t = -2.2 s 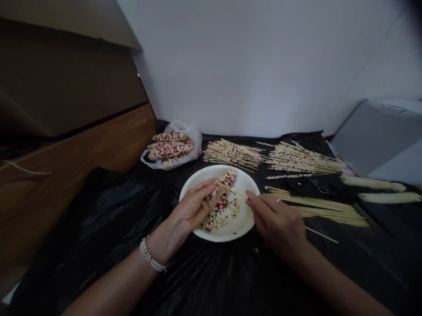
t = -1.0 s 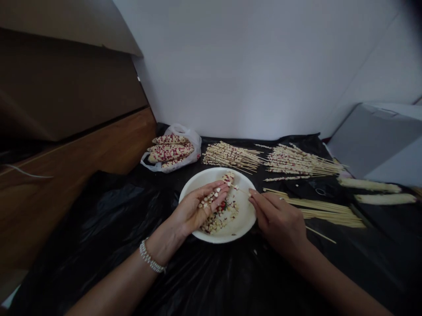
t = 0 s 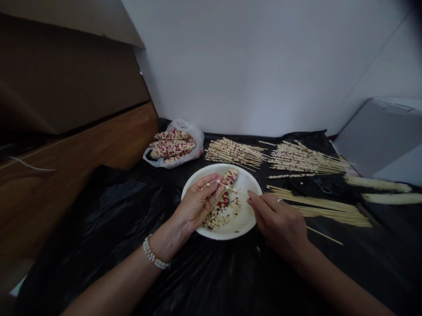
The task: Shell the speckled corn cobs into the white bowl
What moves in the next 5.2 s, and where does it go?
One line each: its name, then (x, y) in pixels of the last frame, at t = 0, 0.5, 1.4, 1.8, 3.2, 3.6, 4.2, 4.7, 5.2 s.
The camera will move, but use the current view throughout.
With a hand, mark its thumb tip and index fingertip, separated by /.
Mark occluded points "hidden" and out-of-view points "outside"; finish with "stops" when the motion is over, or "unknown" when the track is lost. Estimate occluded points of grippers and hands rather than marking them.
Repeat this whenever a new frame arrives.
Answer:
handful of loose corn kernels: hidden hidden (209, 197) (207, 196) (215, 204) (213, 198) (208, 197) stops
left hand: (218, 185)/(218, 174) (219, 185)/(219, 177) (218, 185)/(219, 179) (215, 184)/(217, 176) (227, 194)/(226, 188) (221, 189)/(224, 182) (218, 188)/(218, 174) (217, 185)/(217, 173) (216, 184)/(216, 174)

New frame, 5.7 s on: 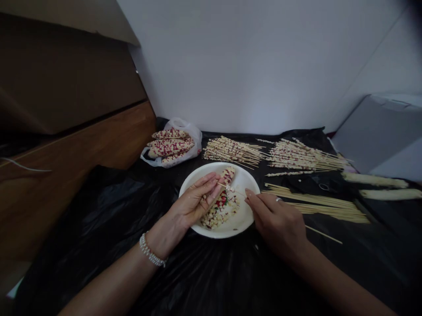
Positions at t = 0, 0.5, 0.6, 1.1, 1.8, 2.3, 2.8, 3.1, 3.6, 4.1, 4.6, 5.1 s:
left hand: (213, 186)/(211, 172) (215, 183)/(217, 178) (215, 184)/(217, 179) (218, 186)/(219, 182) (219, 194)/(223, 173) (210, 182)/(218, 174) (213, 184)/(217, 176) (215, 185)/(216, 173) (215, 183)/(219, 175) (214, 184)/(216, 176) stops

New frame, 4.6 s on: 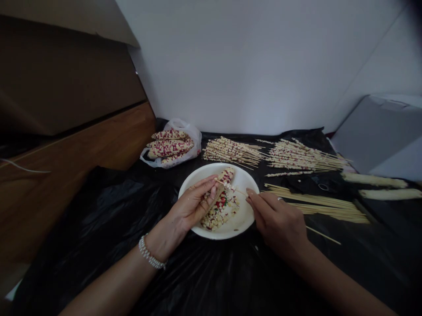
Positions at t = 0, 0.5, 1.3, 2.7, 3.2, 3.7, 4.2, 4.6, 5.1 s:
thin bamboo skewer: (246, 196) (246, 196) (246, 196) (243, 199) (244, 199) (244, 198) (255, 185) (246, 193) (243, 193)
handful of loose corn kernels: (206, 196) (206, 197) (207, 197) hidden hidden hidden hidden (213, 200) (216, 194)
left hand: (215, 185)/(216, 176) (216, 185)/(216, 178) (216, 185)/(217, 177) (199, 174)/(201, 169) (201, 176)/(203, 171) (210, 179)/(213, 174) (208, 180)/(211, 176) (215, 198)/(225, 179) (219, 198)/(225, 182)
right hand: (251, 201)/(247, 191) (253, 202)/(247, 191) (253, 202)/(247, 190) (252, 206)/(247, 194) (253, 206)/(247, 196) (252, 205)/(247, 196) (257, 192)/(259, 174) (260, 200)/(248, 186) (256, 204)/(244, 189)

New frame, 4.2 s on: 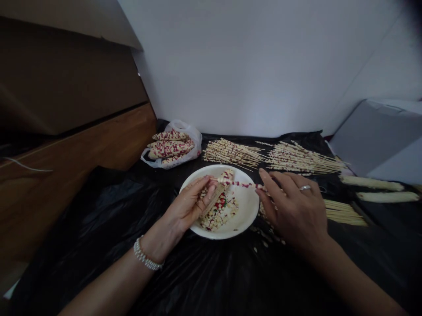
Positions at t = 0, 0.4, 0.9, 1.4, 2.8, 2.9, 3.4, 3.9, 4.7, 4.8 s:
thin bamboo skewer: (255, 186) (246, 194) (242, 194) (242, 196) (242, 200) stops
left hand: (208, 181)/(211, 177) (215, 199)/(225, 180) (218, 198)/(225, 183) (213, 187)/(227, 185) (221, 193)/(225, 187) (220, 193)/(225, 188) (221, 195)/(222, 187) (223, 197)/(225, 190) (221, 201)/(226, 186) (221, 199)/(225, 186)
right hand: (256, 193)/(259, 175) (260, 201)/(248, 187) (256, 205)/(243, 190) (256, 207)/(244, 190) (254, 208)/(243, 195) stops

